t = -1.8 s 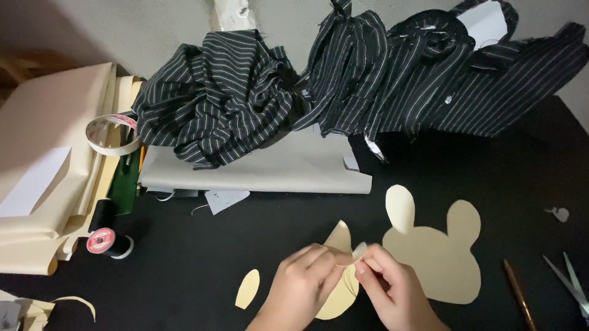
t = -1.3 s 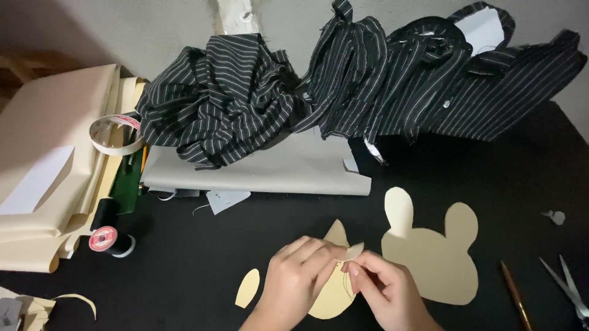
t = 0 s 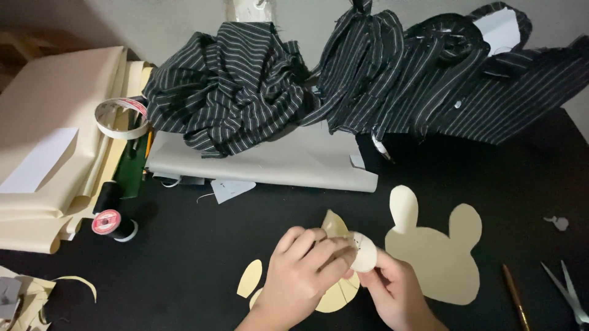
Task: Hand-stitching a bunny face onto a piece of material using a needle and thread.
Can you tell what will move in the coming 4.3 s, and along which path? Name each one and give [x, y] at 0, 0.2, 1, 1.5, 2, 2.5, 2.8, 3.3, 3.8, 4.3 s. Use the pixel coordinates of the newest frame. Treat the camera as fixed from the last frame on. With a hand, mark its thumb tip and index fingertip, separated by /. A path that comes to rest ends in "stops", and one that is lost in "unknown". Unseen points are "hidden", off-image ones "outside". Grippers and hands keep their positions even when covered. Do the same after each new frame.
cream bunny cutout with black stitches: [354, 262] [352, 257] [349, 271] [348, 274] [349, 274] [350, 276] [348, 277] [350, 275] [353, 278] [358, 240]
sewing needle with black thread: hidden hidden [350, 243] [350, 248] [352, 248] [364, 248] [350, 252] [353, 249] [364, 259] [381, 223]
left hand: [342, 250]/[349, 254] [341, 247]/[349, 252] [345, 245]/[349, 249] [341, 249]/[346, 254] [338, 249]/[346, 254] [348, 258]/[360, 261] [333, 255]/[342, 259] [333, 258]/[346, 255] [342, 262]/[365, 271] [375, 250]/[379, 266]
right hand: [357, 265]/[356, 282] [355, 257]/[350, 249] [355, 249]/[353, 244] [355, 255]/[353, 249] [358, 253]/[355, 250] [370, 247]/[372, 250] [358, 253]/[356, 259] [361, 252]/[358, 254] [374, 255]/[372, 263] [378, 233]/[374, 232]

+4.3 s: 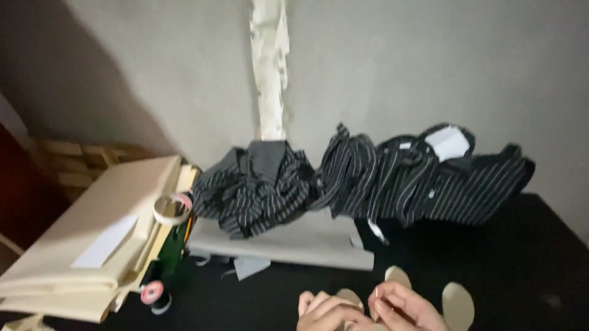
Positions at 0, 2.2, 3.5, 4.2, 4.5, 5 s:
cream bunny cutout with black stitches: [350, 302] [387, 290] hidden hidden [397, 276] [373, 278]
sewing needle with black thread: [376, 295] hidden [402, 281] [403, 279] [404, 279] hidden
left hand: [362, 309]/[368, 324] [354, 282]/[355, 295] [363, 264]/[385, 284] [359, 274]/[373, 292] [376, 249]/[380, 284] [372, 267]/[366, 274]
right hand: [375, 304]/[371, 304] [415, 306]/[396, 295] [418, 277]/[408, 277] [419, 274]/[402, 276] [410, 261]/[404, 268] [381, 259]/[384, 266]

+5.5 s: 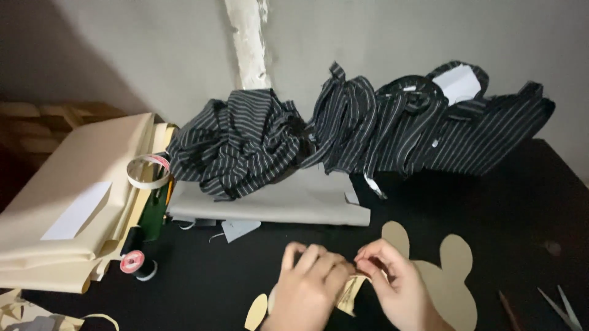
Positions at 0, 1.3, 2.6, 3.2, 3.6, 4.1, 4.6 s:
cream bunny cutout with black stitches: [351, 290] [314, 269] [316, 271] [317, 271] [313, 268] [322, 266] [322, 263]
sewing needle with black thread: hidden hidden [366, 309] [365, 315] [355, 296] [357, 298] [367, 272]
left hand: [354, 275]/[348, 275] [341, 283]/[343, 285] [351, 298]/[362, 304] [347, 298]/[356, 302] [349, 298]/[355, 301] [343, 284]/[351, 299] [348, 286]/[346, 288]
right hand: [362, 263]/[361, 267] [354, 281]/[356, 285] [354, 289]/[360, 297] [353, 294]/[353, 297] [354, 293]/[359, 294] [360, 281]/[362, 291] [377, 255]/[370, 265]

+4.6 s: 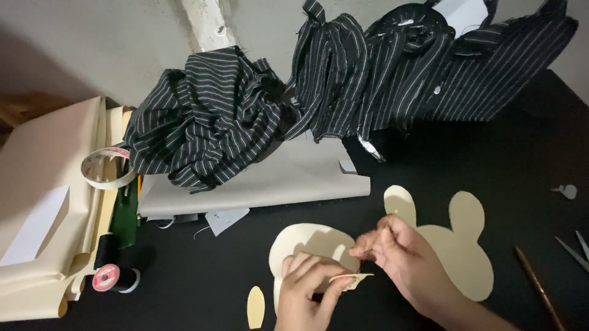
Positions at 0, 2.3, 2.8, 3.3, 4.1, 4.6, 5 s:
cream bunny cutout with black stitches: [318, 253] hidden hidden [310, 250] [360, 208] [372, 186] [387, 183]

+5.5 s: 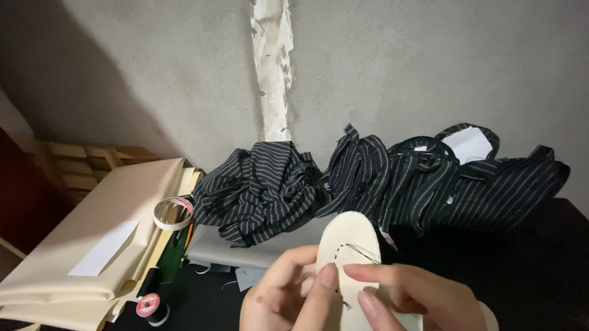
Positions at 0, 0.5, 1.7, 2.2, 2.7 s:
cream bunny cutout with black stitches: [350, 280] [356, 282] [339, 288] [375, 305] [373, 301]
left hand: [333, 268]/[340, 255] [334, 271]/[343, 264] [324, 264]/[321, 252] [355, 286]/[344, 280] [366, 298]/[368, 293]
right hand: [363, 290]/[345, 274] [370, 282]/[394, 249] [442, 292]/[413, 247] outside/[409, 305] [380, 309]/[366, 320]

